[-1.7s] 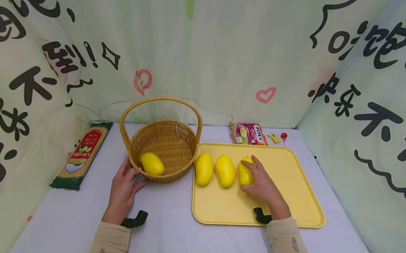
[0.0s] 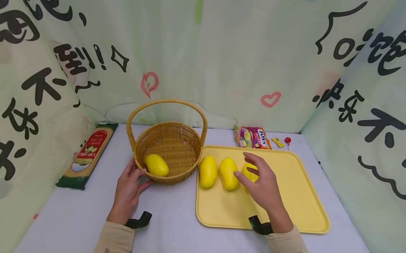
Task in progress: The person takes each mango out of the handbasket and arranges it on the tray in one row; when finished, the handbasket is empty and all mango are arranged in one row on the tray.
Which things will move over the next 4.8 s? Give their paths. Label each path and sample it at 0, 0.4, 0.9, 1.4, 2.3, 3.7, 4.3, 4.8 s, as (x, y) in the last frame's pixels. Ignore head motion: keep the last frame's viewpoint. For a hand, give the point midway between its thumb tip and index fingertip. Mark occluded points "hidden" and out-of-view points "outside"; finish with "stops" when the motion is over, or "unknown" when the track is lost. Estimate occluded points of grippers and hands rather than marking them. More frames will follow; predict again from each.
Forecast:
yellow mango: (157, 165) (157, 165) (157, 165) (156, 165) (158, 167) (169, 159) (183, 159) (207, 174)
right hand: (243, 162) (197, 158) (162, 161) (158, 164) (157, 167) (168, 158) (187, 159) (211, 172)

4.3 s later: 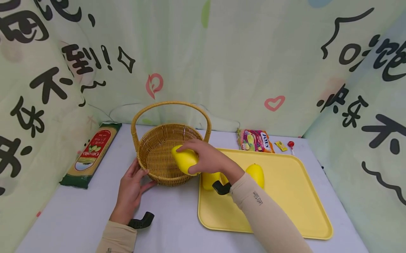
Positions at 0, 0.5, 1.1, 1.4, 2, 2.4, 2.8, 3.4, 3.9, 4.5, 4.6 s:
yellow mango: (186, 160) (210, 176) (238, 179) (247, 178) (260, 178) (267, 177) (274, 176) (281, 175) (281, 175) (280, 177) (279, 178)
right hand: (190, 160) (214, 174) (242, 178) (251, 176) (263, 175) (270, 173) (277, 171) (284, 170) (284, 171) (281, 173) (280, 173)

